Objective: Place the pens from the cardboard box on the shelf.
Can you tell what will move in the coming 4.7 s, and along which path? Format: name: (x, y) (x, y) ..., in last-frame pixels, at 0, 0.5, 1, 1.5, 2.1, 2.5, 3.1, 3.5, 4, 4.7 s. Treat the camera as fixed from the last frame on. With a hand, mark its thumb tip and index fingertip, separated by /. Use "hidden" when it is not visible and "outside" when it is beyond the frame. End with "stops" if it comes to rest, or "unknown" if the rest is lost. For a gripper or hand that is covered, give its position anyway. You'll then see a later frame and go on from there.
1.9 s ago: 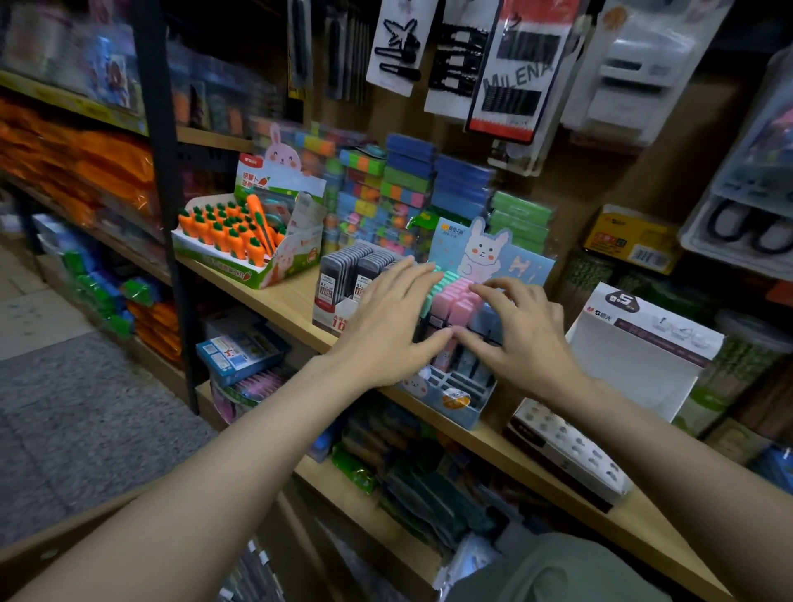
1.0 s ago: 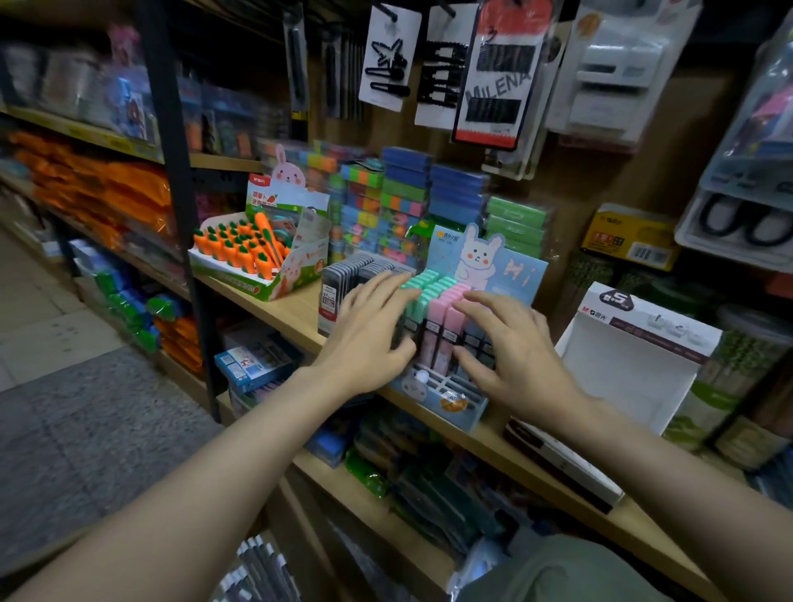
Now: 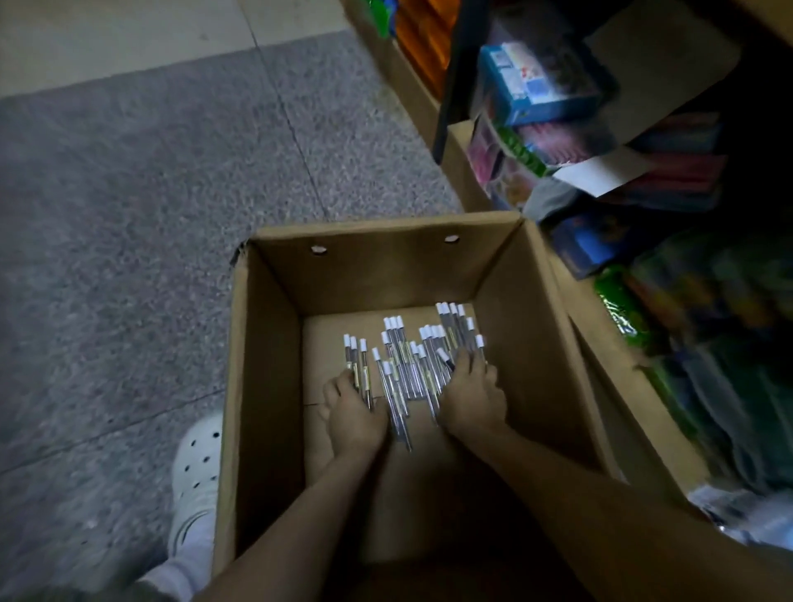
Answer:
bunch of white-capped pens: (362, 372) (372, 355) (390, 345) (386, 331) hidden hidden hidden hidden hidden hidden
left hand: (383, 397)/(350, 372) (387, 377)/(361, 347) (401, 362)/(383, 351) (394, 348)/(390, 348) unknown
right hand: (449, 386)/(463, 343) (442, 364)/(460, 327) (441, 345)/(455, 337) (446, 346)/(437, 355) unknown

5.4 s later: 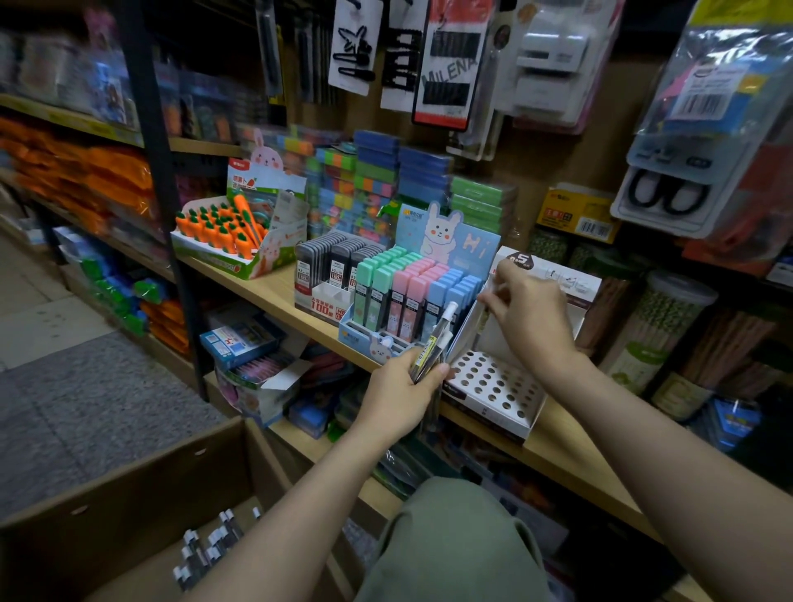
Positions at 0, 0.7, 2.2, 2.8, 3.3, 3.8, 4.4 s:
bunch of white-capped pens: (434, 348) (426, 341) (389, 337) (390, 333) (416, 335) (431, 351) (413, 339)
white-capped pen: hidden hidden hidden (442, 330) (489, 315) (474, 319) hidden
left hand: (446, 360)/(441, 351) (458, 357)/(459, 362) (419, 359)/(414, 364) (412, 357)/(420, 356) (420, 351)/(438, 354) (435, 364)/(450, 361) (424, 362)/(442, 359)
right hand: (482, 291)/(498, 291) (459, 328)/(460, 307) (458, 315)/(465, 289) (454, 312)/(458, 294) (506, 294)/(509, 269) (482, 295)/(492, 275) (478, 294)/(487, 272)

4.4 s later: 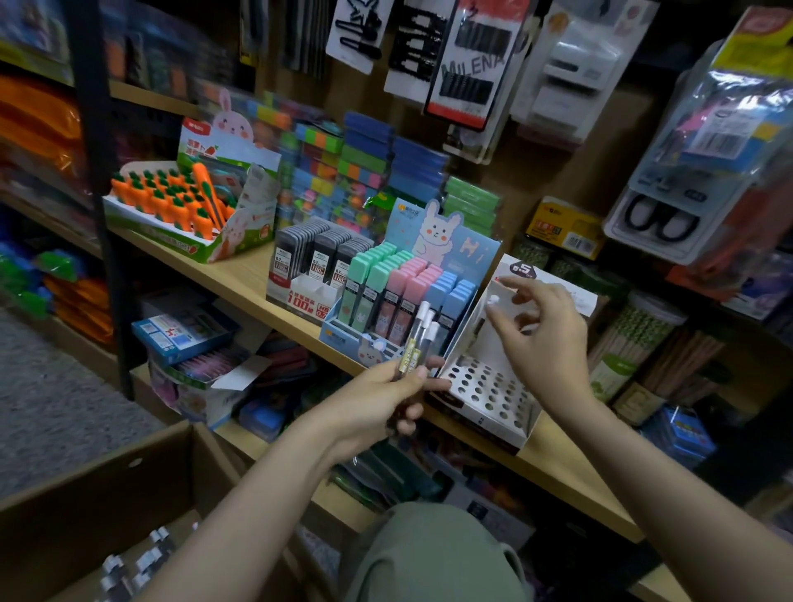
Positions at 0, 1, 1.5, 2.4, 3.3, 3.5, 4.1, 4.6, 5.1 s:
bunch of white-capped pens: (415, 345) (421, 354) (419, 358) (434, 349) (449, 355) (453, 367) (449, 365) (450, 353) hidden
white-capped pen: hidden (503, 328) (486, 332) hidden hidden hidden hidden hidden hidden
white-capped pen: hidden hidden hidden hidden (505, 332) (498, 328) (487, 332) hidden hidden
left hand: (428, 371)/(444, 367) (429, 374)/(448, 379) (429, 375)/(444, 378) (432, 376)/(446, 375) (438, 377)/(456, 375) (440, 386)/(452, 387) (440, 383)/(448, 383) (445, 375)/(459, 370) (455, 382)/(459, 365)
right hand: (488, 302)/(496, 281) (512, 303)/(531, 284) (494, 314)/(511, 302) (469, 325)/(477, 292) (517, 312)/(528, 289) (509, 310)/(519, 286) (498, 320)/(504, 307) (480, 339)/(484, 307) (514, 316)/(530, 301)

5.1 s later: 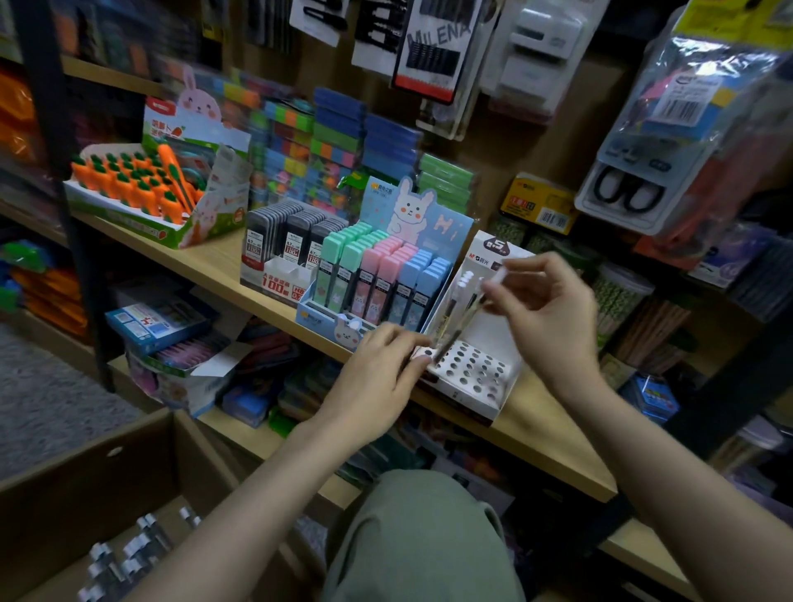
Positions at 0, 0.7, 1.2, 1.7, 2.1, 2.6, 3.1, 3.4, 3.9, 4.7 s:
bunch of white-capped pens: hidden hidden hidden hidden hidden outside (104, 593) (114, 574) (131, 556) (79, 556)
left hand: (429, 357)/(433, 340) (424, 391)/(438, 354) (423, 392)/(438, 352) (421, 396)/(436, 352) (268, 417)/(278, 417) outside (121, 601)/(84, 599) (125, 580)/(84, 588) (139, 569)/(136, 568) (101, 532)/(108, 551)
right hand: (484, 289)/(500, 274) (493, 282)/(506, 275) (481, 283)/(495, 278) (469, 293)/(476, 281) (300, 365)/(298, 366) (156, 589)/(173, 546) (155, 569)/(186, 520) (163, 559)/(193, 521) (163, 554)/(179, 548) (166, 549)/(151, 561)

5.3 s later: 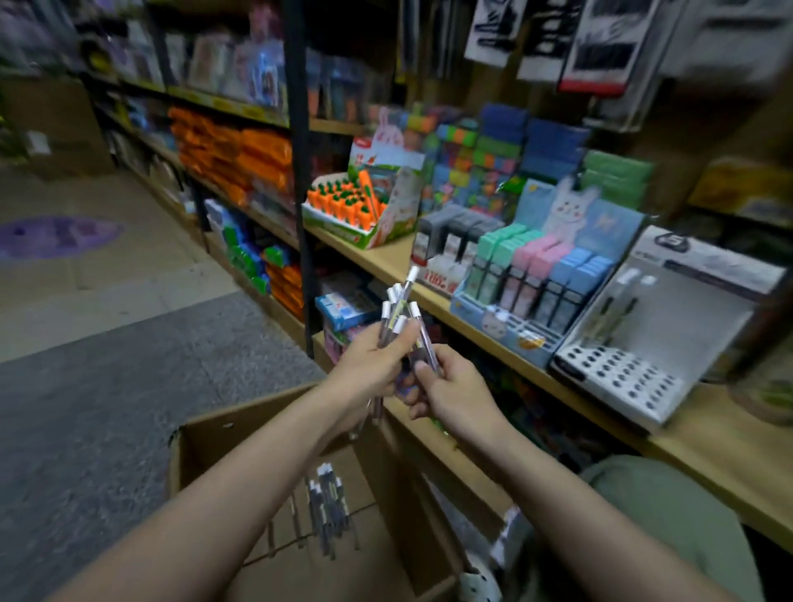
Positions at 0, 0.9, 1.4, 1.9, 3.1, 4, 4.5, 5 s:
bunch of white-capped pens: (394, 323) (508, 311) (512, 327) (505, 325) (510, 320) (502, 337) (529, 327) (526, 326)
white-capped pen: (426, 341) (652, 296) (646, 303) (613, 325) hidden hidden hidden hidden
white-capped pen: hidden hidden hidden hidden (575, 306) (614, 321) hidden hidden
left hand: (415, 318)/(418, 343) (523, 312)/(524, 334) (524, 330)/(531, 350) (519, 327)/(524, 343) (530, 325)/(543, 332) (520, 332)/(531, 339) (540, 342)/(562, 337) (539, 348)/(551, 355)
right hand: (416, 359)/(404, 361) (643, 302)/(647, 292) (624, 309)/(639, 301) (605, 317)/(620, 313) (589, 284)/(598, 260) (623, 295)/(637, 279) (605, 287)/(620, 264) (548, 297)/(556, 271)

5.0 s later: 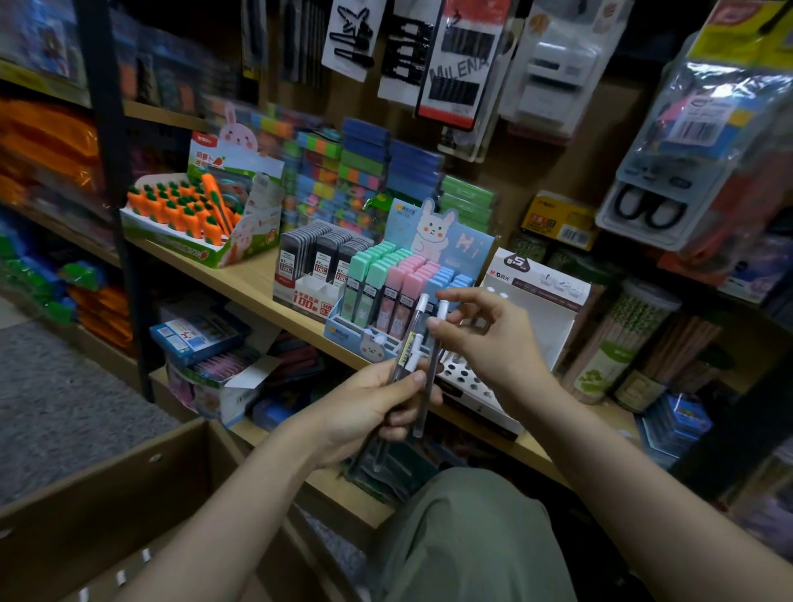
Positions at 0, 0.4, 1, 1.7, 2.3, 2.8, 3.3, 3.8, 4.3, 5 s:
bunch of white-capped pens: (409, 350) (414, 348) (391, 353) (401, 358) (414, 346) (395, 340) (391, 351) (406, 356) (423, 342) (390, 339)
white-capped pen: (431, 366) (443, 361) (507, 324) (496, 332) hidden hidden hidden hidden hidden hidden
white-capped pen: hidden hidden hidden hidden (430, 346) (523, 320) (505, 331) (497, 336) hidden hidden
left hand: (423, 374)/(435, 379) (433, 371)/(443, 381) (407, 356)/(423, 356) (408, 376)/(426, 363) (432, 364)/(450, 376) (407, 347)/(422, 361) (398, 360)/(419, 359) (413, 373)/(432, 373) (431, 370)/(456, 368) (402, 358)/(422, 358)
right hand: (428, 321)/(434, 294) (446, 323)/(452, 297) (514, 300)/(532, 288) (509, 306)/(511, 300) (430, 323)/(438, 306) (537, 293)/(551, 274) (521, 306)/(530, 294) (507, 309)/(514, 301) (459, 315)/(459, 291) (516, 271)/(517, 247)

